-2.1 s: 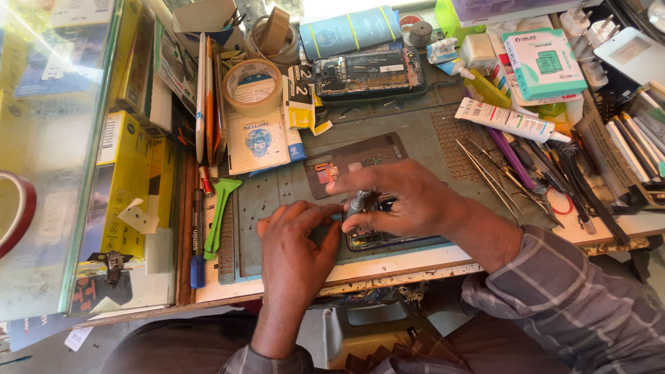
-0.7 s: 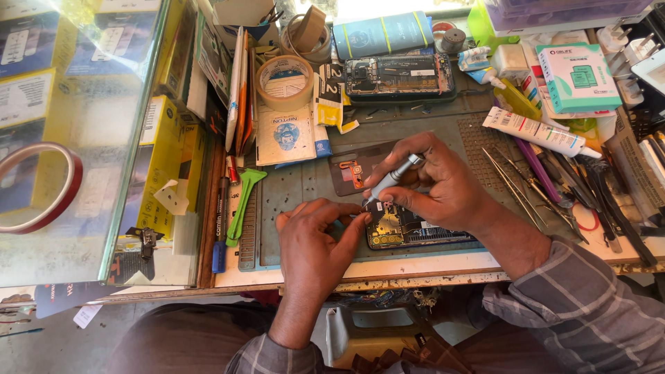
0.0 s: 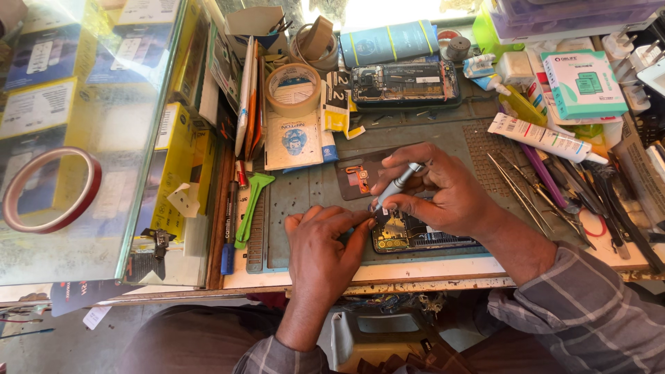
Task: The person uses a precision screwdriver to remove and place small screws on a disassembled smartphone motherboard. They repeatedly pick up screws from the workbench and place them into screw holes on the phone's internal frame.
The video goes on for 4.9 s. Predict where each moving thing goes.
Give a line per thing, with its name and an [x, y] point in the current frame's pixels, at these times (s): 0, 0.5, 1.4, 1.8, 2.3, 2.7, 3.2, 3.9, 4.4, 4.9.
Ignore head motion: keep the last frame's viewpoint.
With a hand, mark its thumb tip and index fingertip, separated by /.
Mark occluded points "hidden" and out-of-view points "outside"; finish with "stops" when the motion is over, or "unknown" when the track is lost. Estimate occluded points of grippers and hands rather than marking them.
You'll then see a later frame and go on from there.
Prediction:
silver precision screwdriver: [396, 186] [416, 169] [416, 170] [416, 171] [416, 172] [412, 178] [419, 172] [409, 177] stops
left hand: [369, 225]/[369, 215] [378, 230]/[370, 209] [378, 234]/[371, 214] stops
right hand: [390, 206]/[388, 164] [404, 186]/[403, 138] [403, 186]/[398, 148] [404, 186]/[400, 149] [404, 187]/[398, 150] [408, 193]/[390, 154] [400, 190]/[395, 146] [409, 194]/[390, 146] stops

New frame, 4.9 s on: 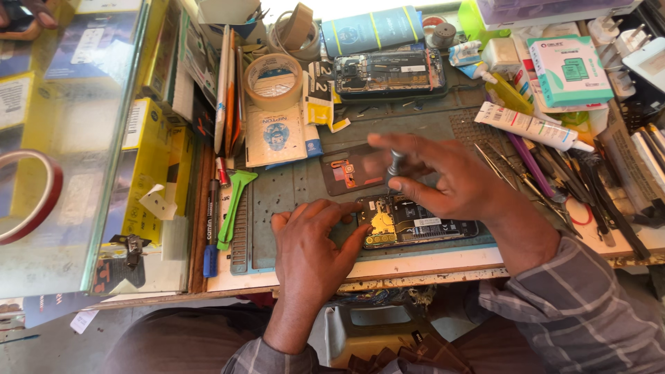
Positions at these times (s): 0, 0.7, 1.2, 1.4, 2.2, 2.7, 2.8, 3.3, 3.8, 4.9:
silver precision screwdriver: [394, 168] [392, 167] [393, 168] [395, 168] [424, 118] [428, 121] [427, 123] [402, 159] [403, 158] [384, 215]
left hand: [367, 232]/[357, 210] [364, 230]/[356, 209] [365, 229]/[356, 208] [366, 229]/[356, 208] [361, 231]/[352, 211] [363, 229]/[356, 210] [365, 224]/[356, 207] [375, 198]/[368, 194] [375, 199]/[372, 191] [347, 235]/[350, 206]
right hand: [393, 188]/[375, 137] [389, 189]/[372, 134] [387, 191]/[372, 138] [392, 191]/[378, 136] [410, 136]/[424, 75] [416, 135]/[431, 75] [414, 138]/[431, 77] [393, 179]/[400, 125] [392, 183]/[399, 122] [377, 236]/[370, 187]

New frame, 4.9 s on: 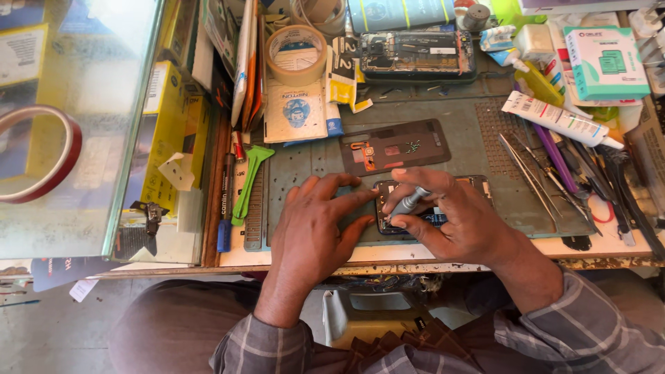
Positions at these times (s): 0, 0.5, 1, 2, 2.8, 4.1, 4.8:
silver precision screwdriver: [408, 203] [408, 205] [390, 218] [393, 214] [409, 218] [439, 144] [439, 148]
left hand: [367, 221]/[371, 192] [365, 221]/[371, 194] [363, 223]/[368, 197] [366, 222]/[368, 198] [369, 224]/[369, 195] [395, 182]/[386, 179] [394, 184]/[394, 175]
right hand: [399, 224]/[397, 173] [397, 227]/[397, 172] [383, 241]/[368, 198] [390, 238]/[378, 190] [395, 238]/[387, 192] [431, 160]/[448, 107] [429, 164]/[444, 110]

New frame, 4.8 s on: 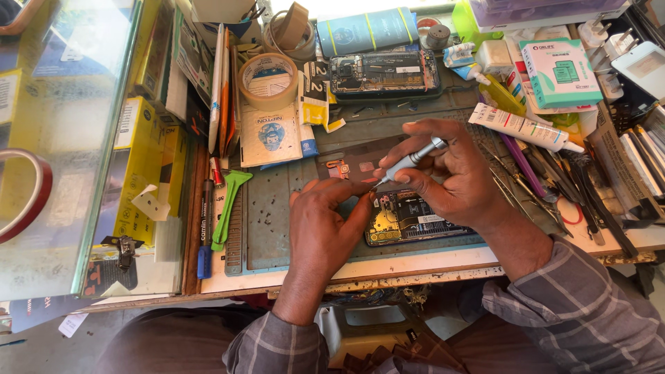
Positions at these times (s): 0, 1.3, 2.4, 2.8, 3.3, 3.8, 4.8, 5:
silver precision screwdriver: [408, 162] [393, 185] [376, 177] [380, 176] [376, 179] [405, 146] [422, 126] [427, 124]
left hand: [370, 198]/[370, 190] [351, 231]/[348, 208] [353, 231]/[349, 211] [353, 231]/[349, 210] [353, 231]/[349, 210] [354, 232]/[351, 197] [351, 235]/[361, 212] [351, 228]/[359, 207]
right hand: [401, 177]/[409, 126] [382, 205]/[383, 162] [373, 201]/[359, 150] [367, 201]/[354, 154] [373, 199]/[362, 152] [388, 169]/[395, 111] [404, 136]/[419, 86] [410, 136]/[429, 85]

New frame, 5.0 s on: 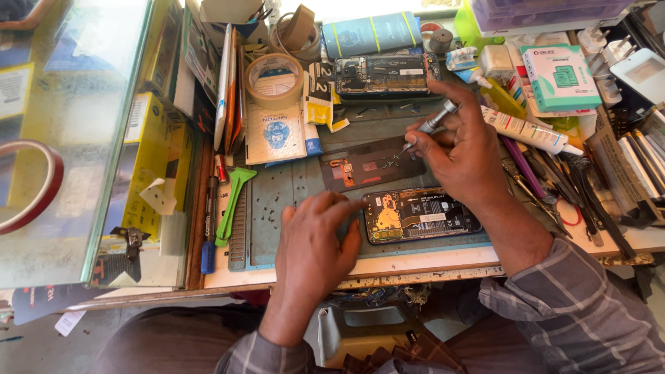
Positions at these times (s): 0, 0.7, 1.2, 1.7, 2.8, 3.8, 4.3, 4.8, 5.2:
left hand: [355, 225]/[362, 205] [383, 173]/[384, 157] [376, 169]/[378, 163] [393, 174]/[385, 167] [385, 170]/[384, 165] [383, 173]/[388, 165] [385, 166]/[389, 162] stops
right hand: [413, 135]/[433, 85] [408, 143]/[426, 89] [410, 140]/[430, 86] [408, 144]/[428, 95] [411, 145]/[428, 94] [416, 150]/[433, 93] [421, 148]/[441, 95] [419, 150]/[441, 101] [424, 148]/[450, 98]

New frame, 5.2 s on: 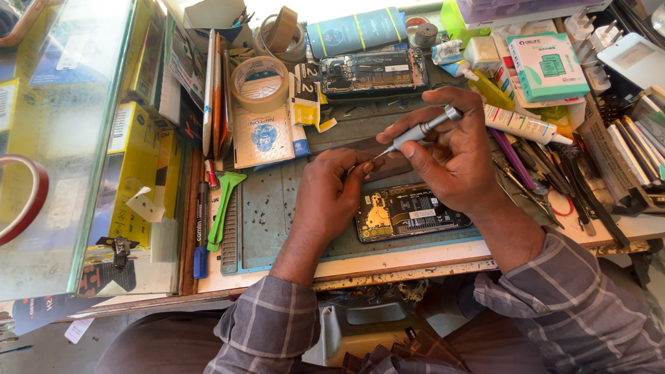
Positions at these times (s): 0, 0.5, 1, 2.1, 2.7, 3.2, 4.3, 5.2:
silver precision screwdriver: [417, 132] [415, 134] [415, 136] [414, 137] [506, 166] [493, 172] [495, 170] [511, 180]
left hand: [369, 164]/[376, 162] [372, 164]/[376, 162] [371, 166]/[376, 161] [377, 170]/[382, 141] [411, 244]/[396, 188] stops
right hand: [405, 146]/[427, 95] [404, 149]/[424, 99] [402, 150]/[423, 101] [394, 153]/[416, 98] [485, 178]/[515, 129] [476, 187]/[495, 140] [471, 187]/[498, 137] [486, 193]/[522, 143]

